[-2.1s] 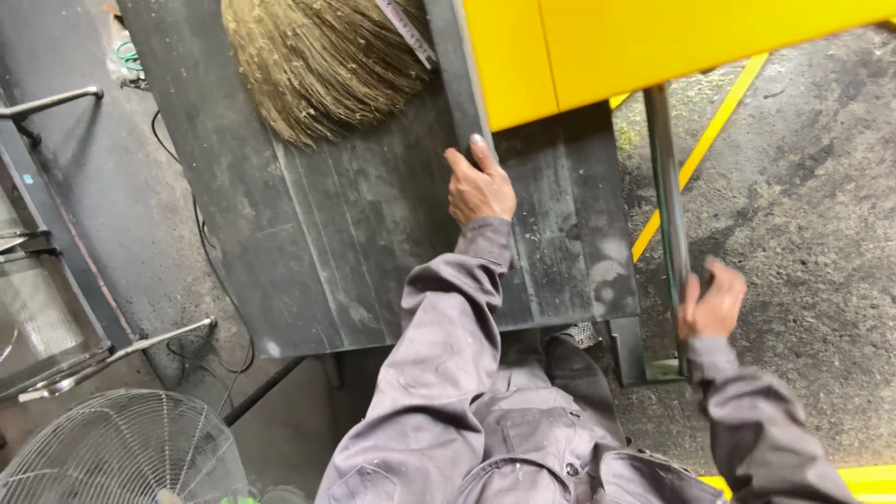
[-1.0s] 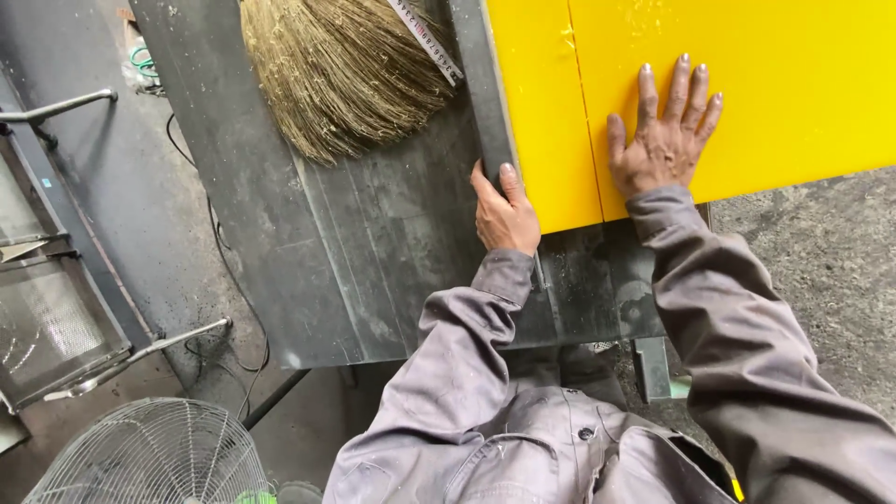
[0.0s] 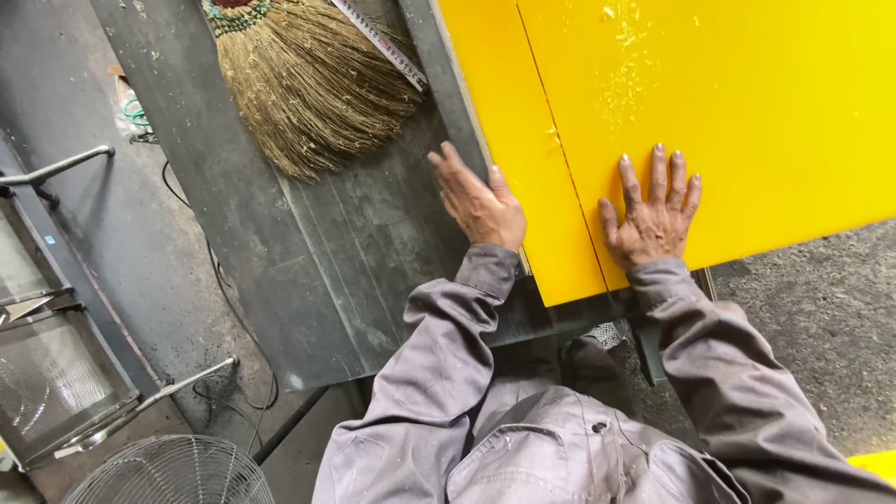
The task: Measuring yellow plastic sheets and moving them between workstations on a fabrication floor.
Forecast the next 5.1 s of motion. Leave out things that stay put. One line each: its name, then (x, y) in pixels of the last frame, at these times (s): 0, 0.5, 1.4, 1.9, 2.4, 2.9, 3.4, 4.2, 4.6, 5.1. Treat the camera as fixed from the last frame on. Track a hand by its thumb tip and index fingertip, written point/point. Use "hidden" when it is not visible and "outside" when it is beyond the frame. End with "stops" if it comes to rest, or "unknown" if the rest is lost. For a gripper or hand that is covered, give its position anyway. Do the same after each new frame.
large yellow plastic sheet: (721, 126) (744, 150) (772, 233) (766, 239) hidden hidden hidden hidden hidden hidden
wide yellow plastic strip: (525, 147) (540, 174) (568, 264) (574, 307) (594, 281) (706, 378) (796, 450) outside outside hidden
left hand: (498, 164)/(448, 140) (554, 164)/(551, 51) (578, 260)/(592, 165) (583, 296)/(596, 209) (583, 278)/(531, 246) (669, 265)/(667, 255) (760, 344)/(763, 328) outside (566, 182)/(571, 178) (536, 263)/(537, 254)
right hand: (603, 203)/(624, 159) (626, 250)/(646, 211) (651, 339)/(666, 308) (632, 424)/(684, 424) (593, 439)/(587, 439) (621, 476)/(618, 467) outside/(534, 484) outside (669, 435)/(669, 438) (732, 443)/(726, 439)

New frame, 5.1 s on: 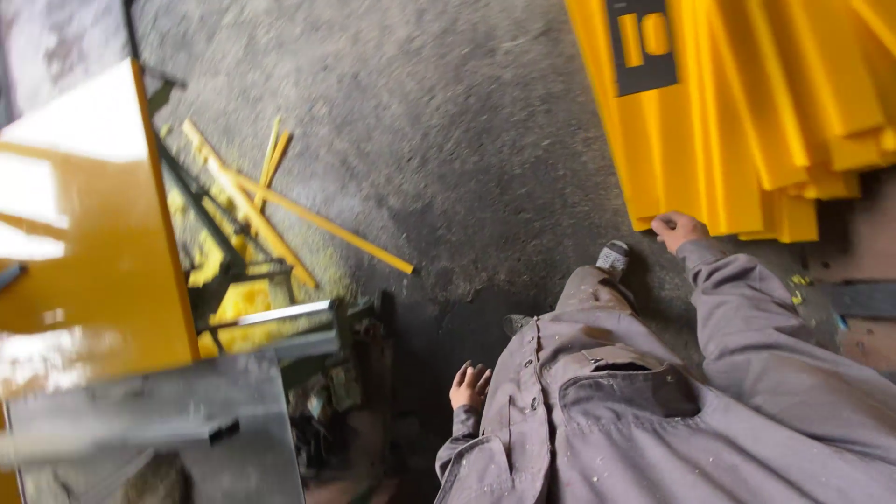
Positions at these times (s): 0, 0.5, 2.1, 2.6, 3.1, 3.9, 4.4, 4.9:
left hand: (470, 365)/(470, 358) (540, 411)/(540, 405) (314, 460)/(339, 443) unknown
right hand: (656, 223)/(661, 221) (636, 205)/(642, 202) unknown

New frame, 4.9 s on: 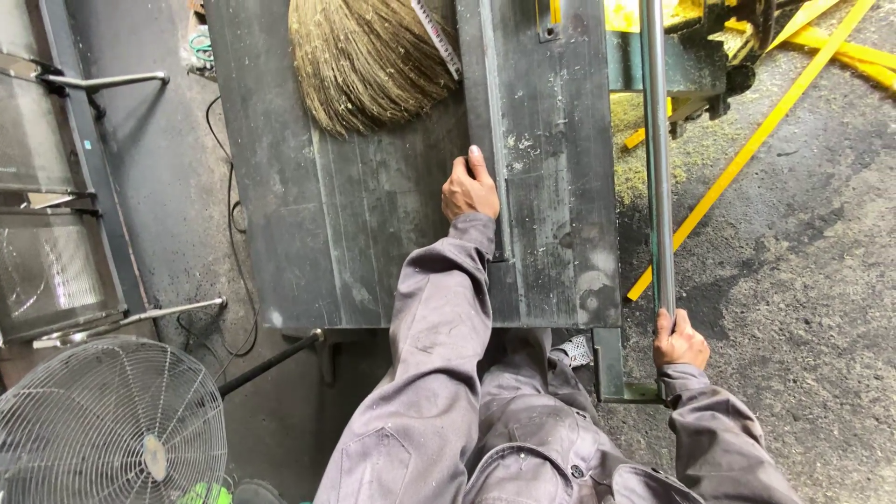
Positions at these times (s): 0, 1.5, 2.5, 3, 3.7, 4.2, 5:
left hand: (474, 146)/(474, 163) (475, 145)/(475, 161) (475, 145)/(474, 163) (475, 144)/(475, 161) (474, 144)/(473, 162) (476, 139)/(471, 150) (475, 131)/(472, 137)
right hand: (662, 310)/(669, 322) (661, 309)/(668, 324) (662, 309)/(670, 324) (663, 310)/(671, 323) (665, 309)/(671, 325) (668, 309)/(673, 320) (676, 242)/(685, 244)

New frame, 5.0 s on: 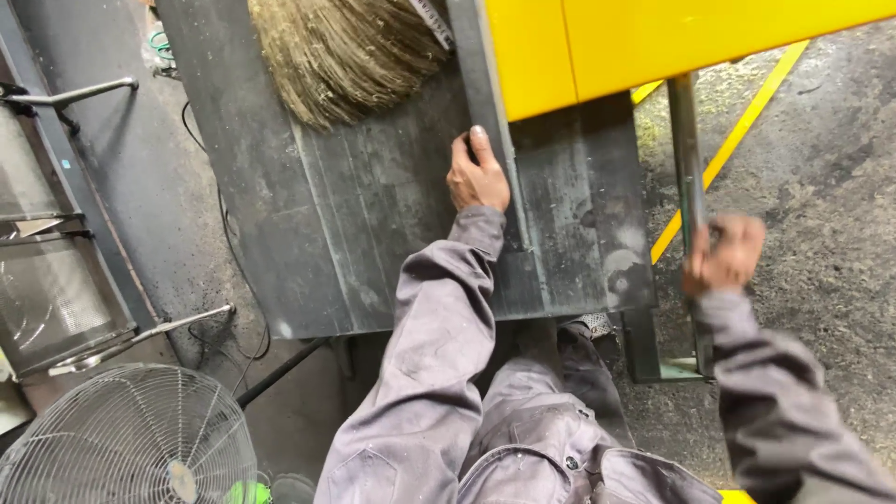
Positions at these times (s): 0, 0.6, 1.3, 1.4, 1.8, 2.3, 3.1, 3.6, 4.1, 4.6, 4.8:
large yellow plastic sheet: (700, 35) (643, 16) (680, 80) (684, 87) (709, 120) (737, 141) (766, 238) (774, 314) outside stops
wide yellow plastic strip: (532, 56) (532, 56) (532, 56) (532, 56) (532, 56) (550, 143) (566, 212) (575, 260) (550, 244) (525, 251) (616, 223)
left hand: (475, 130)/(471, 134) (472, 127)/(469, 127) (471, 132)/(459, 119) (472, 132)/(457, 117) (538, 117)/(505, 69) (558, 106)/outside (574, 205)/(599, 87) (584, 259)/(614, 155) (581, 352)/(589, 291) (504, 160)/(507, 172) (589, 148)/(590, 160)
right hand: (701, 224)/(710, 224) (619, 39)/outside (622, 128)/(661, 83) (623, 135)/(662, 91) (634, 181)/(672, 142) (647, 237)/(681, 202) (661, 327)/(689, 300) (672, 377)/(701, 363) (619, 437)/(602, 438) (560, 434)/(562, 435) (619, 442)/(604, 445)

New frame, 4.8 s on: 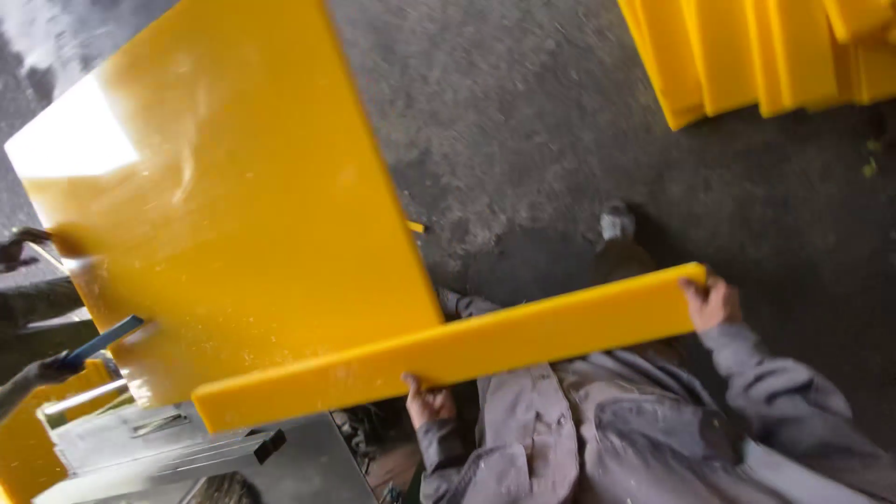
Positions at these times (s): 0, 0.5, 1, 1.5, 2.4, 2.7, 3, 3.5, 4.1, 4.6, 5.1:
wide yellow plastic strip: (455, 350) (561, 136) outside outside hidden hidden hidden hidden hidden hidden hidden
long thin yellow plastic stick: (416, 227) (416, 227) (416, 227) (416, 227) (416, 227) (416, 227) (416, 227) (416, 227) (416, 227) (416, 227) (356, 240)
left hand: (405, 383)/(418, 371) (530, 106)/(527, 118) outside (460, 437)/(471, 438) (613, 411)/(613, 403) (630, 402)/(629, 399) (621, 386)/(619, 382) (544, 415)/(545, 410) (462, 302)/(457, 329) unknown
right hand: (681, 294)/(700, 298) (788, 256)/(767, 267) (835, 118)/(828, 131) (718, 275)/(728, 277) (567, 195)/(563, 192) (578, 180)/(579, 171) (511, 189)/(507, 186) (552, 211)/(550, 208) (474, 227)/(476, 217) (459, 246)/(453, 235) (465, 235)/(459, 220)

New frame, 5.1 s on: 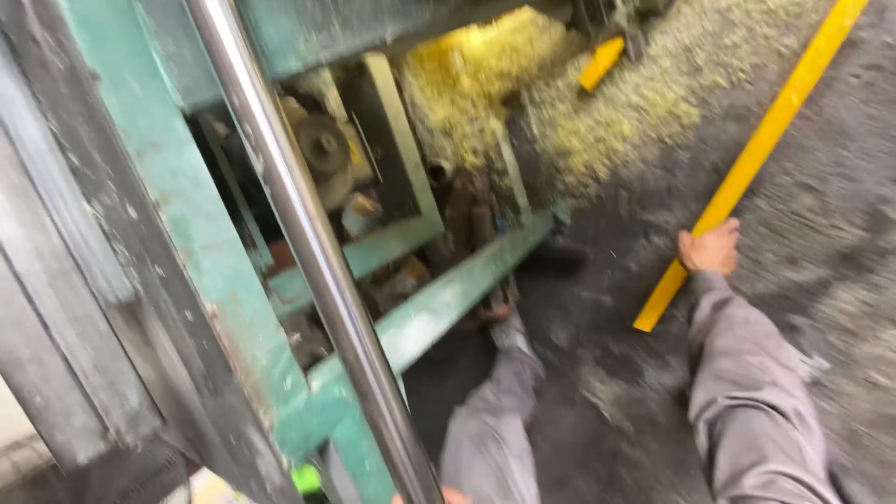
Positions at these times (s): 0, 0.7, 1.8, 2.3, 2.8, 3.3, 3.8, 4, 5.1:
long thin yellow plastic stick: (763, 140) hidden hidden hidden hidden hidden hidden hidden (523, 391)
left hand: (454, 478)/(422, 462) (490, 466)/(456, 439) (507, 464)/(470, 438) (503, 467)/(465, 438) (511, 471)/(475, 440) (506, 483)/(471, 449) (492, 483)/(460, 452) (486, 496)/(453, 464) (503, 503)/(470, 449)
right hand: (683, 236)/(726, 228) outside unknown

